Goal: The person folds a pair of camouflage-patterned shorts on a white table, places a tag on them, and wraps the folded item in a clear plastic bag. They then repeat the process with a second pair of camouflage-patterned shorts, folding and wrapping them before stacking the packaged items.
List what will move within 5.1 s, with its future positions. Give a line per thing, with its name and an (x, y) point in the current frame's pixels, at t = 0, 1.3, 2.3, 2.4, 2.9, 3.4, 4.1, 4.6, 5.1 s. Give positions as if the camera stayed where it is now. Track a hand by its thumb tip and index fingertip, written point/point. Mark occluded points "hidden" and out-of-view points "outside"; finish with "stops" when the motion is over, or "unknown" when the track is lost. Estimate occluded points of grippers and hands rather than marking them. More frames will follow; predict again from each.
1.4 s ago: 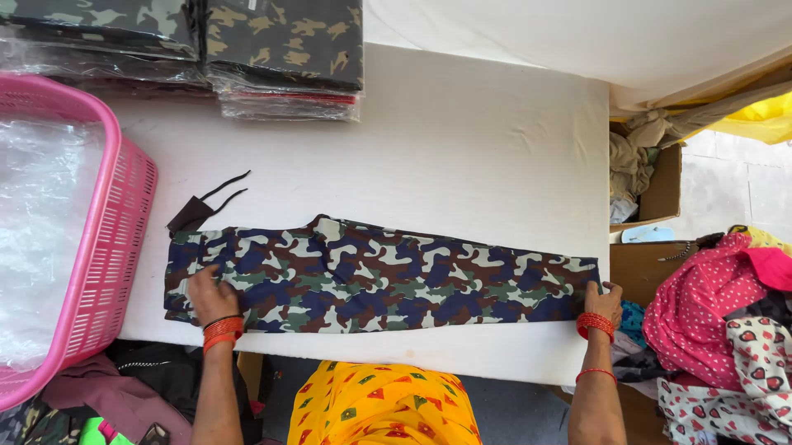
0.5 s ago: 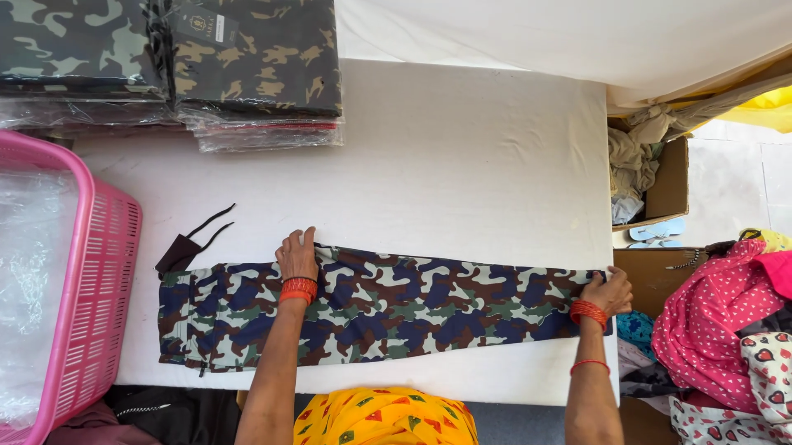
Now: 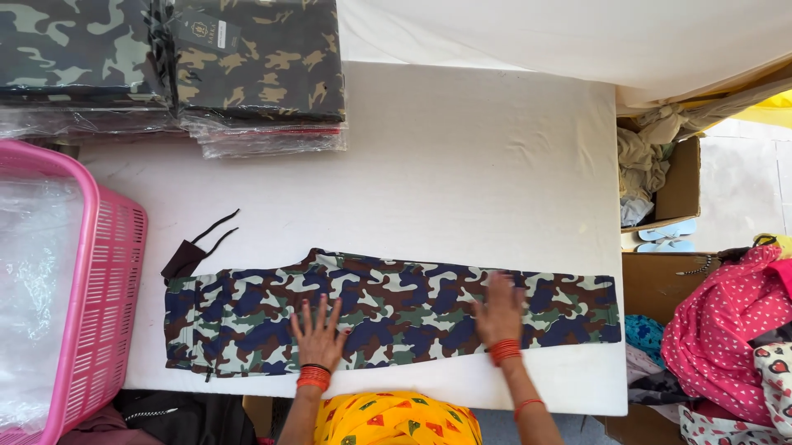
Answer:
left hand: (348, 331)/(338, 300) (346, 291)/(332, 259) (250, 315)/(224, 294) (265, 314)/(246, 290) (192, 356)/(159, 366) (193, 361)/(161, 373) (194, 354)/(151, 339) (218, 300)/(194, 280) (226, 298)/(202, 278)
right hand: (473, 299)/(494, 271) (583, 288)/(614, 276) (518, 308)/(555, 296) (491, 305)/(528, 290) (253, 323)/(243, 288) (248, 324)/(233, 294) (246, 402)/(231, 380) (286, 279)/(280, 249) (298, 334)/(286, 305)

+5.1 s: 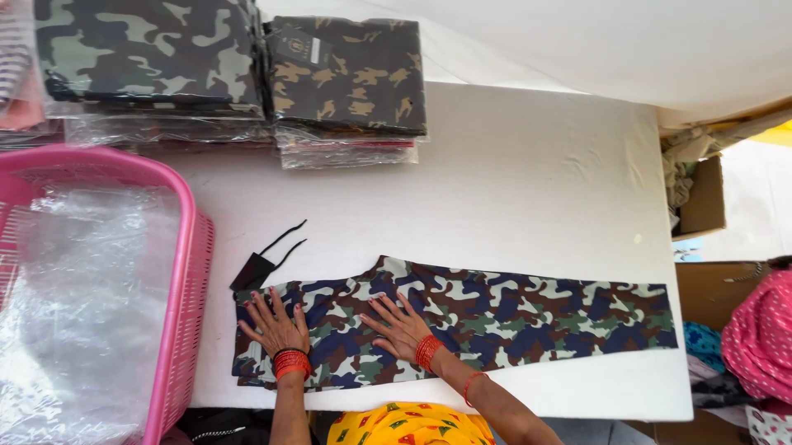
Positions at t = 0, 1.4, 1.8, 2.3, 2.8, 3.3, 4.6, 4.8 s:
left hand: (297, 307)/(275, 287) (409, 275)/(385, 247) (380, 264)/(391, 252) (381, 279)/(390, 273) (400, 305)/(393, 293) (412, 306)/(407, 277) (418, 301)/(402, 272) (419, 300)/(404, 270)
right hand: (372, 342)/(360, 313) (645, 276)/(654, 258) (621, 290)/(630, 270) (603, 328)/(613, 307) (500, 308)/(505, 284) (419, 311)/(421, 275) (589, 282)/(603, 259) (647, 295)/(673, 284)

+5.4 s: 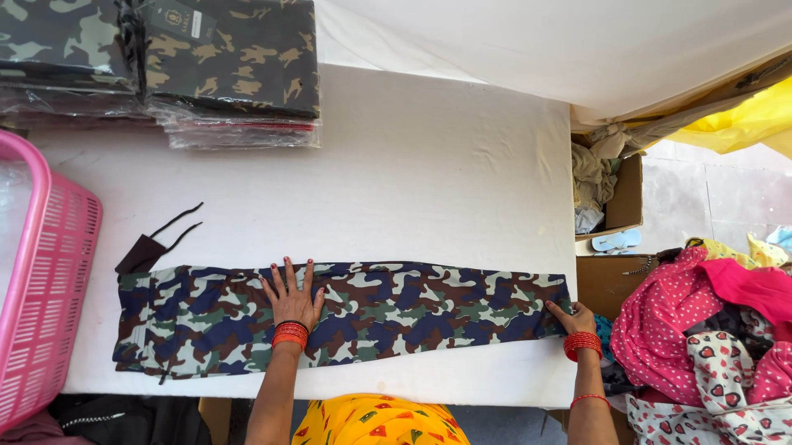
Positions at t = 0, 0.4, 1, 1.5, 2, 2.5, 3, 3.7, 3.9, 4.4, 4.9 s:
camouflage pants: (346, 314) (344, 317) (264, 331) (262, 330) (271, 326) (273, 327) (273, 326) (298, 328) (340, 329) (321, 326) (320, 330)
left hand: (322, 290)/(311, 260) (322, 289)/(319, 262) (272, 277)/(304, 273) (291, 287)/(298, 271) (286, 296)/(304, 280) (329, 345)/(332, 319) (312, 304)/(291, 279) (325, 298)/(314, 273) (365, 301)/(359, 274) (371, 313)/(387, 302) (346, 384)/(374, 389)
right hand: (549, 304)/(571, 309) (526, 298)/(538, 301) (293, 326)/(310, 325) (317, 335)/(325, 306) (408, 328)/(418, 299) (382, 313)/(396, 281) (398, 310)/(430, 292) (431, 313)/(432, 306) (462, 321)/(460, 313) (314, 306)/(321, 290) (276, 313)/(287, 295)

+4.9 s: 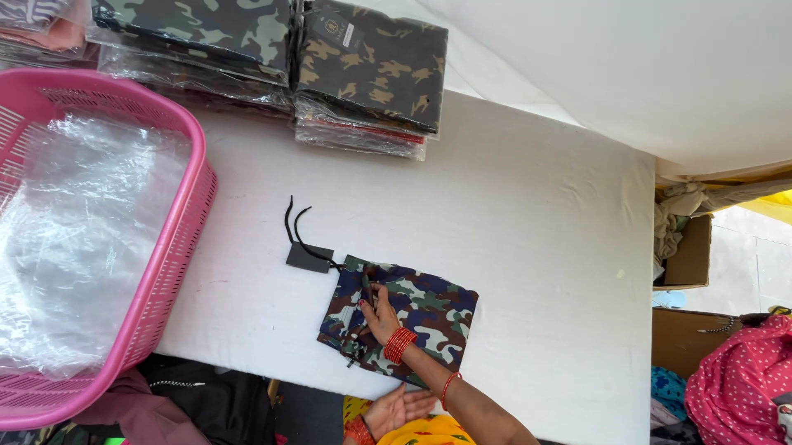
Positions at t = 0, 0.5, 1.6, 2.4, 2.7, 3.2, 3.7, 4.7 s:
camouflage pants: (401, 321) (394, 313) (430, 297) (465, 283) (465, 286) (472, 288) (465, 290) (465, 290)
black hang tag: (309, 257) (309, 257) (309, 257) (406, 351) (431, 406) (506, 375) (517, 398) (399, 408)
left hand: (405, 381)/(431, 390) (382, 316)/(384, 296) (397, 330)/(381, 334) (366, 333)/(361, 314) (373, 357)/(377, 328) (416, 289)/(429, 304) (386, 303)/(386, 297) (375, 364)/(366, 379)
right hand: (360, 299)/(368, 284) (390, 347)/(395, 315) (476, 268)/(491, 244) (428, 367)/(424, 338) (434, 363)/(426, 341) (437, 351)/(430, 341) (419, 344)/(428, 319) (361, 340)/(361, 331)

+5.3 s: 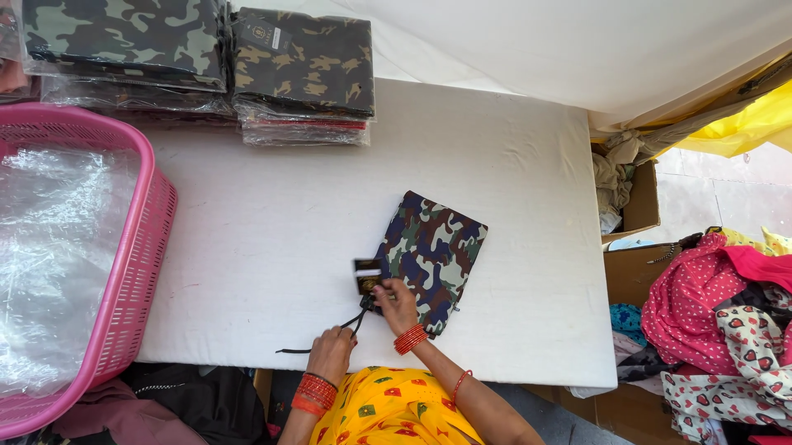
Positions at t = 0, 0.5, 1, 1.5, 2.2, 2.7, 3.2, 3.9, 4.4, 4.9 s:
camouflage pants: (428, 262) (425, 260) (424, 262) (428, 255) (421, 267) (382, 227) (402, 265) stops
black hang tag: (369, 276) (373, 279) (378, 282) (382, 285) (383, 294) (360, 256) (396, 308) (397, 315) stops
left hand: (352, 341)/(350, 341) (410, 275)/(407, 277) (410, 282)/(428, 274) (387, 281)/(369, 257) (386, 280)/(369, 274) (353, 240)/(340, 247) (396, 296)/(371, 299) (122, 228)/(116, 223) (138, 242)/(102, 219) (137, 243)/(125, 212)
right hand: (376, 288)/(378, 285) (394, 294)/(394, 291) (416, 307)/(423, 293) (383, 310)/(391, 278) (436, 281)/(459, 272) (413, 210)/(425, 188) (436, 262)/(448, 247) (464, 311)/(480, 296) stops

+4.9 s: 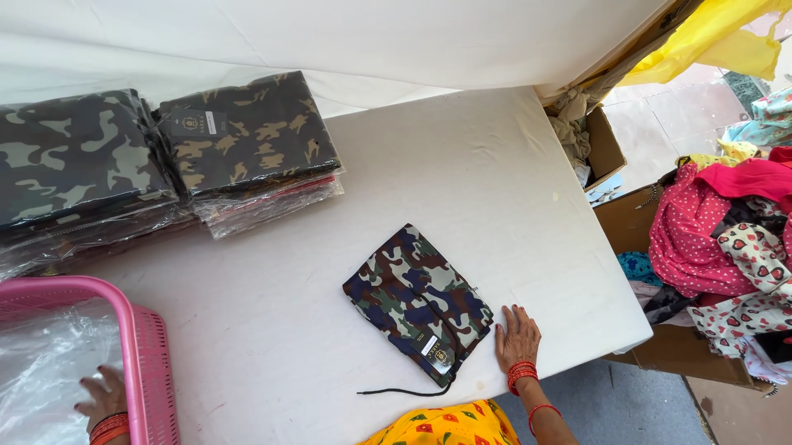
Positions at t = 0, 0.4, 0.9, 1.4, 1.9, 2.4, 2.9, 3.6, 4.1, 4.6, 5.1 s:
camouflage pants: (420, 303) (420, 303) (420, 303) (420, 303) (420, 303) (420, 303) (420, 303) (411, 301) (403, 291) stops
clear plastic bag: hidden (52, 368) (46, 361) (58, 342) (64, 306) (274, 286) (274, 303) stops
left hand: (139, 382)/(113, 355) (114, 388)/(103, 397) (78, 392)/(83, 392) (146, 337)/(147, 309) (106, 357)/(98, 322) (315, 319)/(348, 307) (323, 362)/(325, 346) (433, 338)/(393, 331) (440, 332)/(432, 322) (340, 324)/(314, 306) (326, 326)/(327, 323)
right hand: (498, 326)/(504, 306) (496, 326)/(503, 307) (496, 327)/(502, 307) (494, 330)/(502, 309) (495, 329)/(503, 308) (496, 328)/(504, 308) (494, 309)/(499, 296) (454, 309)/(454, 279) (435, 368)/(434, 316) (436, 341)/(435, 312) (437, 339)/(436, 310)

